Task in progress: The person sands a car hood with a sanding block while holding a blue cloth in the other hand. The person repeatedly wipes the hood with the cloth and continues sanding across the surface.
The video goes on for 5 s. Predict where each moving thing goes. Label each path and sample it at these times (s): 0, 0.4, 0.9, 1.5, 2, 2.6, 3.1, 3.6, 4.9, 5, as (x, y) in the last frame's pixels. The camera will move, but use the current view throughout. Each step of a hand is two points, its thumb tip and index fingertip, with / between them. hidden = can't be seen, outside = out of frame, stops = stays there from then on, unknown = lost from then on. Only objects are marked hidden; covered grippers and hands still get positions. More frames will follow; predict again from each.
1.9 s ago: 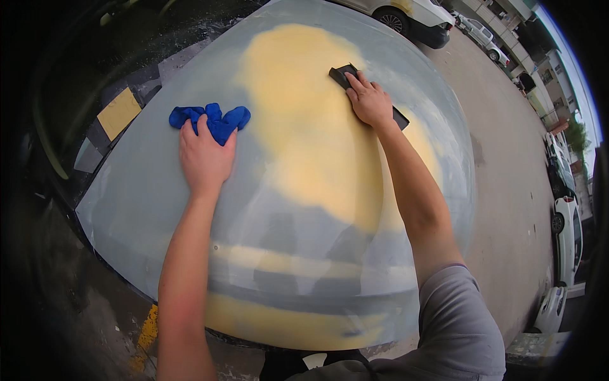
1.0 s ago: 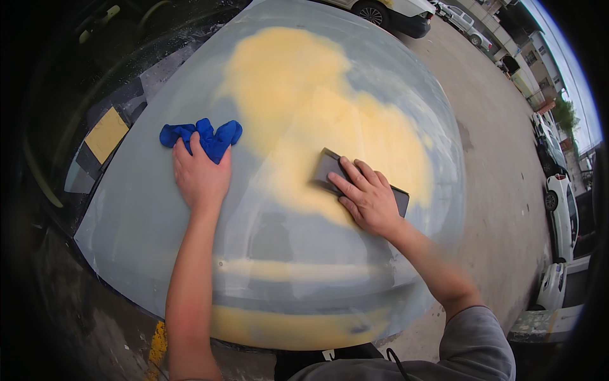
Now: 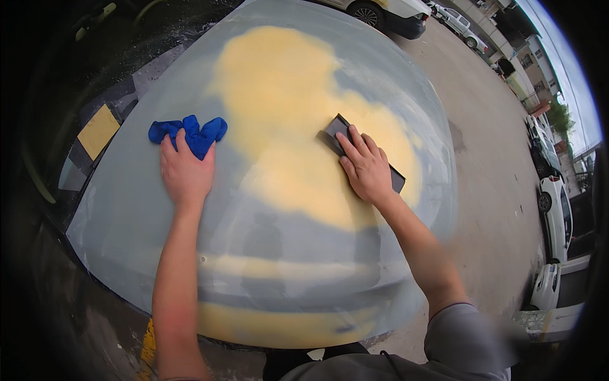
black sanding block: (364, 154) (383, 102) (390, 103) (390, 107) (394, 105) (400, 112) (413, 116) (418, 119) (406, 171) (411, 137)
blue cloth: (190, 134) (207, 126) (208, 125) (205, 124) (207, 125) (206, 125) (205, 125) (202, 125) (184, 135) (191, 131)
left hand: (210, 144)/(182, 129) (221, 137)/(192, 120) (223, 135)/(194, 119) (220, 137)/(191, 121) (220, 136)/(191, 120) (216, 136)/(188, 120) (217, 135)/(189, 120) (214, 134)/(186, 119) (199, 144)/(170, 131) (204, 140)/(176, 125)
right hand: (346, 156)/(344, 132) (362, 99)/(362, 82) (374, 98)/(373, 83) (374, 106)/(373, 90) (377, 101)/(375, 86) (383, 114)/(381, 97) (399, 113)/(397, 97) (405, 117)/(403, 101) (394, 165)/(388, 146) (400, 134)/(394, 117)

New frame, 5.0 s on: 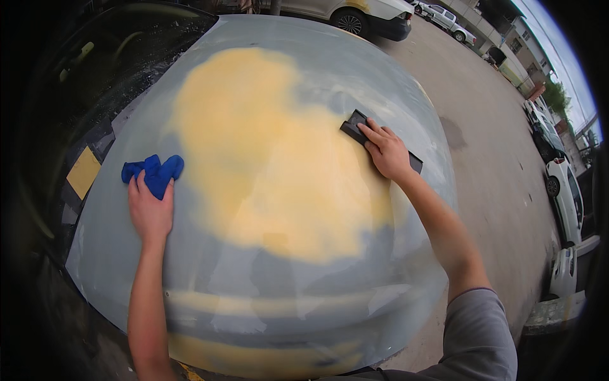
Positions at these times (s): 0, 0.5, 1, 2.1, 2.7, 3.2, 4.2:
black sanding block: (383, 145) (390, 155) (387, 155) (362, 224) (419, 252) (419, 252) (382, 239)
blue cloth: (154, 173) (153, 173) (151, 176) (168, 169) (403, 274) (480, 268) (377, 118)
left hand: (167, 181)/(141, 169) (166, 182)/(141, 171) (165, 183)/(140, 173) (179, 183)/(158, 169) (404, 286)/(397, 265) (479, 277)/(470, 250) (352, 220)/(340, 204)
right hand: (370, 144)/(361, 125) (377, 154)/(369, 135) (376, 156)/(367, 136) (339, 236)/(329, 210) (450, 301)/(434, 284) (489, 259)/(480, 248) (383, 133)/(379, 122)

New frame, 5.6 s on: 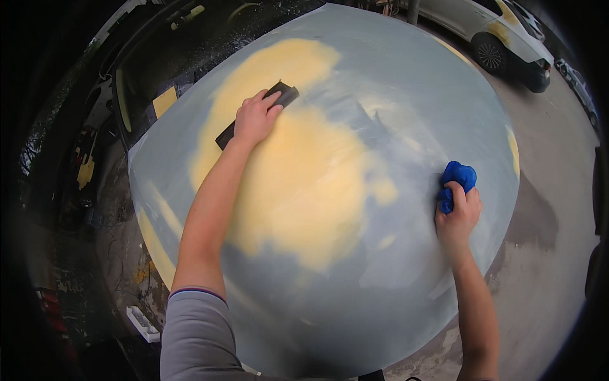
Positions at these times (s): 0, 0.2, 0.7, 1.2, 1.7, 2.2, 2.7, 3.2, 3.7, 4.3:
black sanding block: (256, 115) (281, 151) (288, 142) (297, 133) (304, 131) (321, 129) (313, 134) (314, 144) (322, 160) (332, 165)
left hand: (280, 112)/(279, 98) (297, 152)/(300, 133) (308, 140)/(309, 122) (318, 129)/(316, 112) (325, 125)/(322, 108) (343, 129)/(340, 109) (333, 132)/(332, 111) (334, 140)/(332, 119) (336, 155)/(335, 133) (345, 157)/(344, 135)

